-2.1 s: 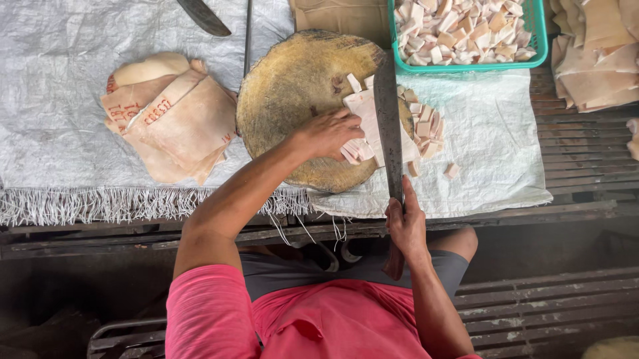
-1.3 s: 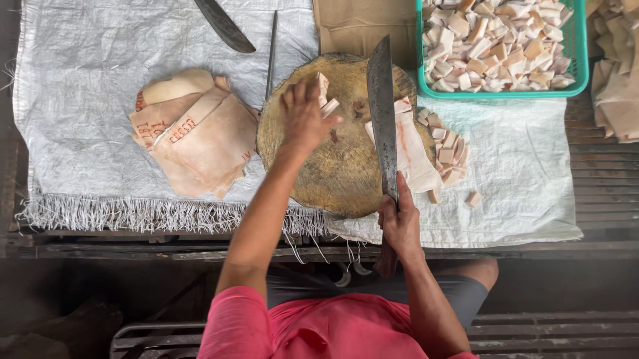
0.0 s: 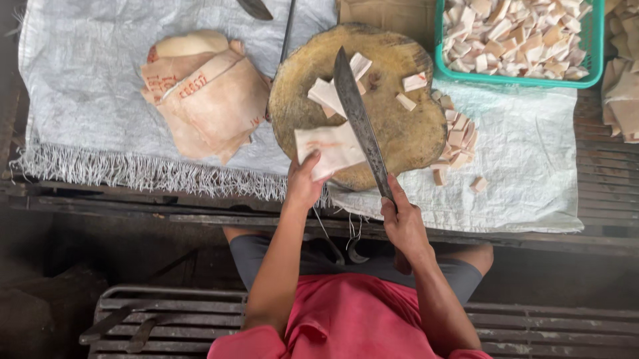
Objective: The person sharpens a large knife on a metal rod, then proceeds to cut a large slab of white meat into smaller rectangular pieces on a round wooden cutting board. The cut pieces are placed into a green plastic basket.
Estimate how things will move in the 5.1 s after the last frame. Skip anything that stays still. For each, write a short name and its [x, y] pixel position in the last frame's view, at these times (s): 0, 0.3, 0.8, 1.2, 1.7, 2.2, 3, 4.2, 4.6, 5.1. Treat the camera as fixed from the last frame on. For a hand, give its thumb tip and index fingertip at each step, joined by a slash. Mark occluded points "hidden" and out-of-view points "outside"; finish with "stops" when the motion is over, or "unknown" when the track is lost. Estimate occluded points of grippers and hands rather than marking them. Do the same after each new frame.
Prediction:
large knife with wooden handle: [369, 148] [381, 146] [358, 140] [374, 101] [389, 142] [409, 130] [442, 129] [439, 134] [380, 175] [409, 167]
white pork skin slab with red streak: [330, 149] [321, 147] [316, 137] [332, 105] [346, 148] [348, 150] [355, 152] [363, 149] [362, 159] hidden
ragged white pork fat strip: [357, 67] [357, 67] [357, 67] [371, 29] [371, 38] stops
tan pork skin strip: hidden hidden [349, 90] [376, 54] [372, 59] stops
white pork skin strip: [329, 94] [329, 94] [329, 94] [358, 59] [354, 63] stops
left hand: [317, 153]/[315, 139] [303, 155]/[311, 137] [301, 142]/[312, 124] [315, 112]/[329, 95] [332, 161]/[324, 149] [332, 162]/[329, 155] [337, 163]/[334, 160] [352, 161]/[343, 155] [353, 165]/[351, 138] [364, 175]/[374, 136]
right hand: [387, 203]/[393, 176] [398, 200]/[402, 172] [391, 174]/[382, 150] [399, 138]/[394, 110] [406, 203]/[413, 173] [421, 215]/[432, 192] [422, 220]/[440, 198] [431, 224]/[452, 204] [404, 220]/[404, 192] [417, 217]/[428, 191]

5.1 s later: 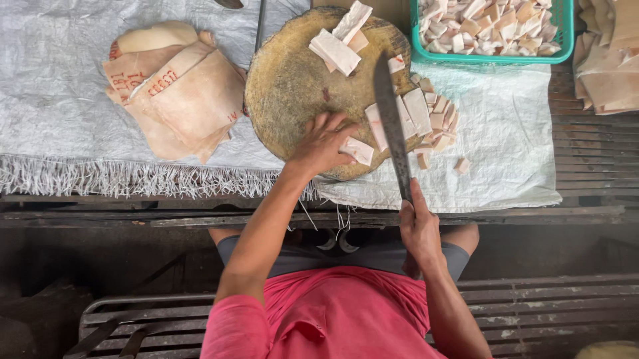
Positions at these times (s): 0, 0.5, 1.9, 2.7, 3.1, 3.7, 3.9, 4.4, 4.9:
large knife with wooden handle: [397, 155] [433, 142] [439, 128] [401, 138] [383, 150] [390, 151] [379, 152] [378, 160] [369, 177]
left hand: [352, 166]/[360, 124] [366, 147]/[423, 110] [373, 135]/[391, 107] [347, 157]/[344, 129] [338, 175]/[332, 143] [337, 169]/[334, 152] [337, 170]/[333, 153] [344, 171]/[335, 151] [317, 134]/[313, 128]
right hand: [407, 205]/[417, 179] [424, 197]/[441, 172] [424, 172]/[446, 150] [401, 192]/[414, 164] [398, 211]/[407, 182] [407, 224]/[416, 198] [397, 227]/[401, 201] [396, 233]/[401, 206] [393, 232]/[395, 205]

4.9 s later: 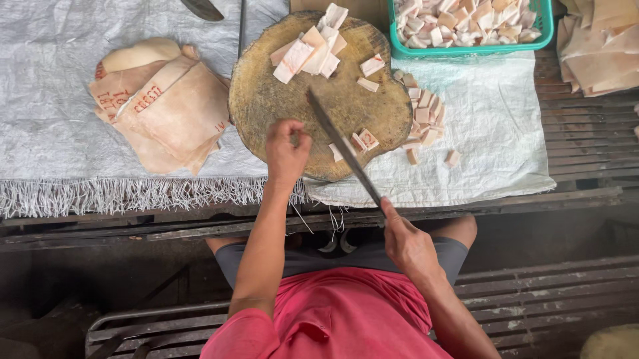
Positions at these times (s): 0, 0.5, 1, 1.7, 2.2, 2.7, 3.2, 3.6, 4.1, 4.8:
large knife with wooden handle: [358, 172] [405, 137] [402, 137] [366, 157] [368, 156] [355, 168] [351, 167] [408, 133] [392, 139] [368, 163]
red-marked pork skin strip: [293, 61] [295, 55] [331, 113] [343, 144] [343, 145] [339, 148] hidden hidden hidden hidden
tan pork skin strip: [312, 45] [312, 45] [312, 45] [312, 45] [312, 45] [312, 45] [312, 45] [309, 39] [349, 115] [344, 147]
left hand: [304, 134]/[300, 128] [299, 79]/[275, 48] [328, 121]/[326, 106] [331, 164]/[325, 142] [332, 160]/[328, 144] [328, 161]/[320, 147] [304, 128]/[300, 119] [313, 71]/[294, 43] [336, 129]/[337, 116] [331, 163]/[325, 145]
right hand: [387, 224]/[386, 197] [414, 198]/[424, 172] [409, 192]/[420, 164] [394, 211]/[390, 184] [392, 218]/[394, 189] [385, 220]/[385, 192] [384, 219]/[381, 190] [416, 186]/[424, 161] [403, 195]/[411, 168] [396, 216]/[396, 188]

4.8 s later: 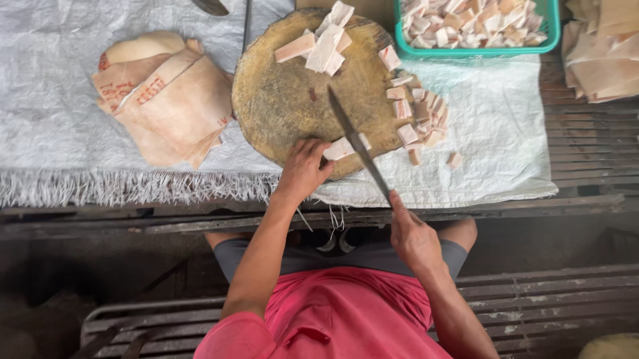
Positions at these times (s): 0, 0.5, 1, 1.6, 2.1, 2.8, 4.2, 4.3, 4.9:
large knife with wooden handle: [369, 164] [363, 167] [360, 163] [405, 140] [409, 132] [397, 148] [393, 145] [386, 149] [358, 173]
white pork skin strip: [324, 49] [324, 49] [324, 49] [324, 49] [327, 44] [344, 108] [345, 146] [344, 148] hidden
left hand: [333, 163]/[327, 145] [335, 162]/[328, 146] [334, 166]/[329, 150] [325, 105]/[323, 90] [325, 74]/[321, 58] [335, 117]/[333, 105] [334, 150]/[328, 146] [329, 149]/[323, 147] [284, 100]/[283, 92]
right hand: [396, 217]/[397, 189] [389, 218]/[389, 192] [386, 223]/[388, 194] [413, 194]/[420, 168] [415, 188]/[425, 163] [406, 204]/[415, 178] [407, 220]/[419, 197] [401, 214]/[400, 208] [390, 224]/[387, 195]

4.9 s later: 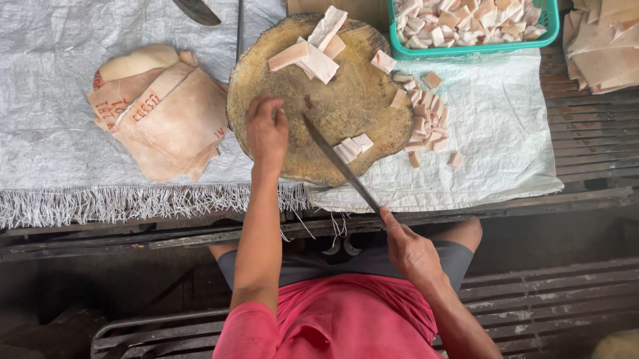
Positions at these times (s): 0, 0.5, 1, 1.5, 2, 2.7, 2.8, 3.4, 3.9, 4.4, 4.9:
large knife with wooden handle: [357, 184] [434, 132] [387, 154] [395, 151] [384, 156] [369, 175] [391, 152] [393, 147] [390, 154] [383, 157] [403, 141]
white pork skin strip: [319, 62] [319, 62] [319, 62] [319, 62] [319, 62] [319, 62] [319, 62] [322, 88] [311, 97] [342, 144] [340, 157]
white pork skin strip: hidden hidden [302, 67] [302, 67] [302, 67] [302, 67] [302, 67] [313, 75] [324, 83] [311, 88] [311, 88]
tan pork skin strip: [289, 56] [298, 59] [346, 142] [343, 161] [338, 162] hidden hidden hidden hidden hidden hidden
left hand: [282, 113]/[281, 105] [292, 80]/[286, 51] [334, 151]/[334, 141] [336, 176]/[328, 156] [334, 173]/[325, 164] [306, 122]/[304, 117] [313, 109]/[313, 99] [319, 105]/[312, 86] [310, 107]/[310, 86] [331, 149]/[330, 134] [330, 175]/[320, 146]
right hand: [391, 235]/[387, 206] [435, 187]/[446, 161] [400, 209]/[407, 182] [408, 225]/[419, 202] [403, 232]/[408, 207] [396, 220]/[394, 195] [410, 204]/[412, 178] [407, 201]/[414, 175] [403, 207]/[410, 180] [398, 212]/[405, 184] [414, 223]/[428, 203]

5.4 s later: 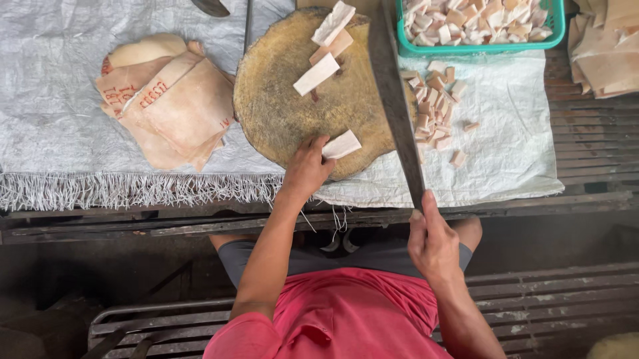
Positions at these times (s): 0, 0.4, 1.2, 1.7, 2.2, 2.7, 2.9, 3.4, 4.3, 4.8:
large knife with wooden handle: [402, 135] [383, 147] [357, 169] [367, 161] [421, 137] [384, 138] [396, 138] [380, 145] [361, 171] [426, 137]
white pork skin strip: [316, 74] [316, 74] [316, 74] [316, 74] [339, 89] [345, 141] [346, 143] [342, 146] hidden hidden
left hand: [333, 160]/[325, 135] [334, 161]/[325, 137] [334, 166]/[320, 143] [301, 107]/[293, 91] [332, 105]/[332, 97] [341, 162]/[330, 138] [333, 162]/[326, 142] [334, 161]/[328, 145] [313, 144]/[303, 133] [331, 68]/[322, 48]
right hand: [415, 215]/[428, 191] [407, 213]/[412, 188] [387, 224]/[385, 196] [394, 210]/[394, 183] [424, 192]/[436, 166] [406, 211]/[413, 183] [408, 211]/[415, 187] [402, 222]/[407, 193] [392, 227]/[391, 201] [428, 190]/[439, 164]

